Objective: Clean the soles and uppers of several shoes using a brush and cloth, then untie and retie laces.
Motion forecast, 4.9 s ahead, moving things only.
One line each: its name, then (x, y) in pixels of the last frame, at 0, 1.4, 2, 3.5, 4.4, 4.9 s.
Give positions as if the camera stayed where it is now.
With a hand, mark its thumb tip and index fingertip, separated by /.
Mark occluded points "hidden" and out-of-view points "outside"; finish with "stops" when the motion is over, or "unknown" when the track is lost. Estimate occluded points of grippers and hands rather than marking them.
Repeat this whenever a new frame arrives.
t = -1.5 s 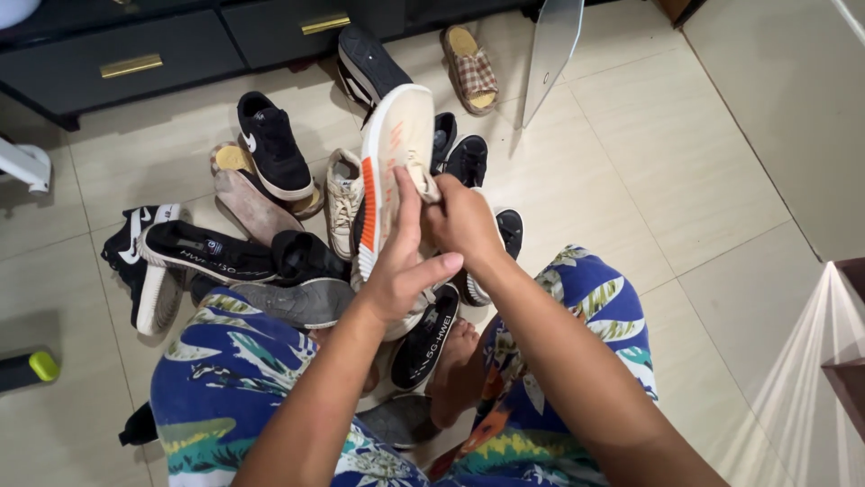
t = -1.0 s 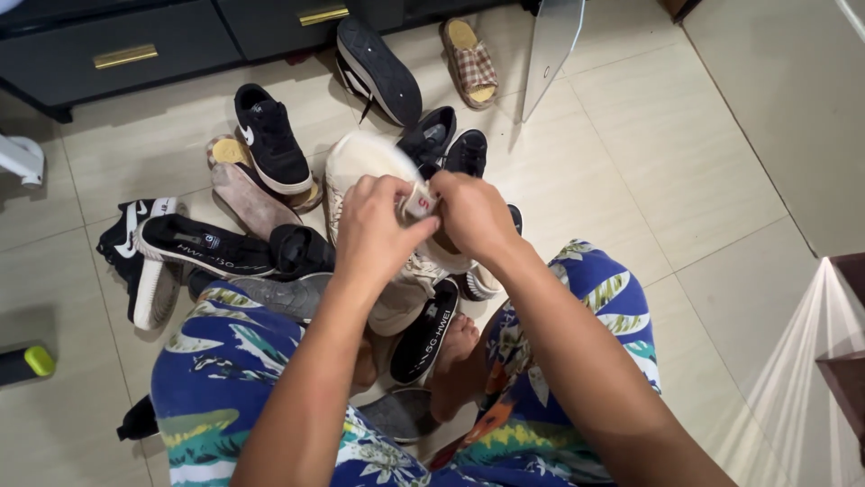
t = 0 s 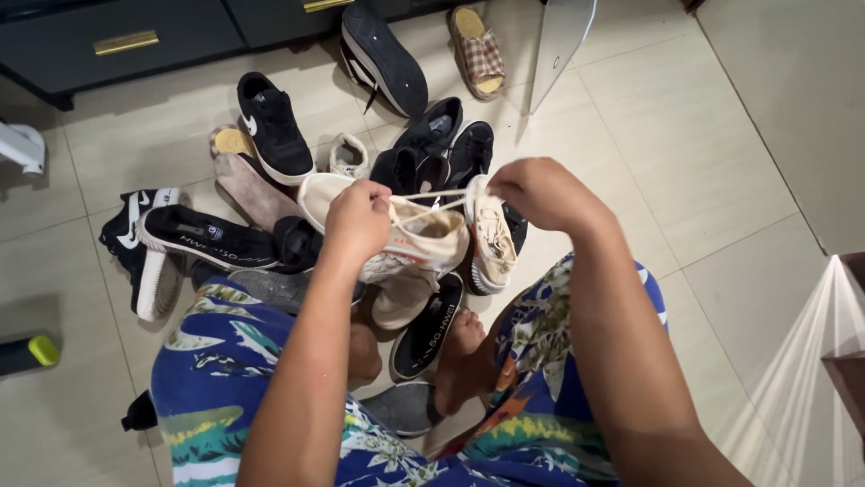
cream sneaker with orange sole: (392, 225) (408, 210) (400, 209) (416, 223) (419, 222) (410, 216)
left hand: (386, 198)/(386, 196) (386, 192)/(390, 183) (378, 190)/(376, 183) (393, 188)/(393, 175) (408, 202)/(410, 185) (397, 197)/(397, 179)
right hand: (488, 199)/(487, 196) (492, 142)/(484, 146) (475, 164)/(467, 175) (449, 167)/(444, 155) (436, 225)/(427, 220) (481, 191)/(463, 167)

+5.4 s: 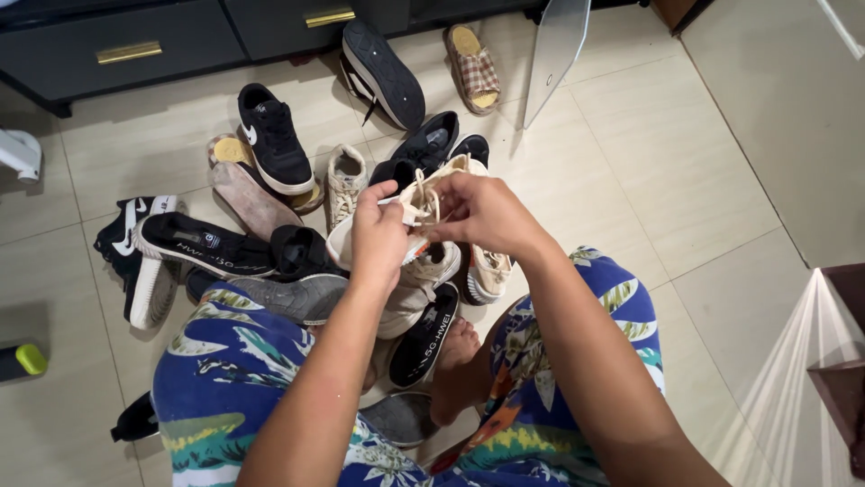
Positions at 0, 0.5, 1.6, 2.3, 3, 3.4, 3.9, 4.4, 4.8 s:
cream sneaker with orange sole: (411, 216) (419, 210) (413, 205) (412, 206) (408, 191) (406, 198) (413, 196) stops
left hand: (397, 202)/(396, 185) (416, 206)/(415, 190) (408, 205)/(403, 186) (424, 209)/(423, 191) (396, 200)/(392, 185) (405, 203)/(402, 188) (402, 203)/(399, 184) (405, 201)/(400, 183) (390, 197)/(380, 176)
right hand: (432, 239)/(433, 205) (436, 199)/(437, 188) (427, 200)/(431, 147) (428, 247)/(433, 214) (426, 211)/(462, 133) (414, 230)/(443, 151) (411, 236)/(402, 202) (433, 214)/(457, 138) (422, 210)/(422, 184)

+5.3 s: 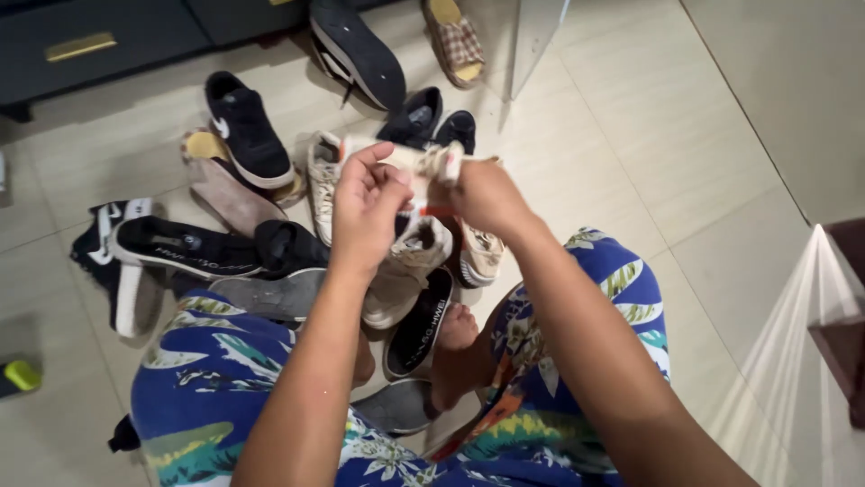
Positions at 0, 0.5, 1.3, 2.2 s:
cream sneaker with orange sole: (419, 173) (442, 186) (374, 218) (425, 112)
cream sneaker with orange sole: (481, 246) (481, 246) (471, 212) (731, 147)
left hand: (406, 182)/(390, 150) (472, 244)/(428, 190) (365, 246)/(369, 239) (433, 155)/(438, 143)
right hand: (429, 209)/(436, 192) (452, 175)/(449, 194) (448, 286)/(477, 225) (725, 200)/(685, 169)

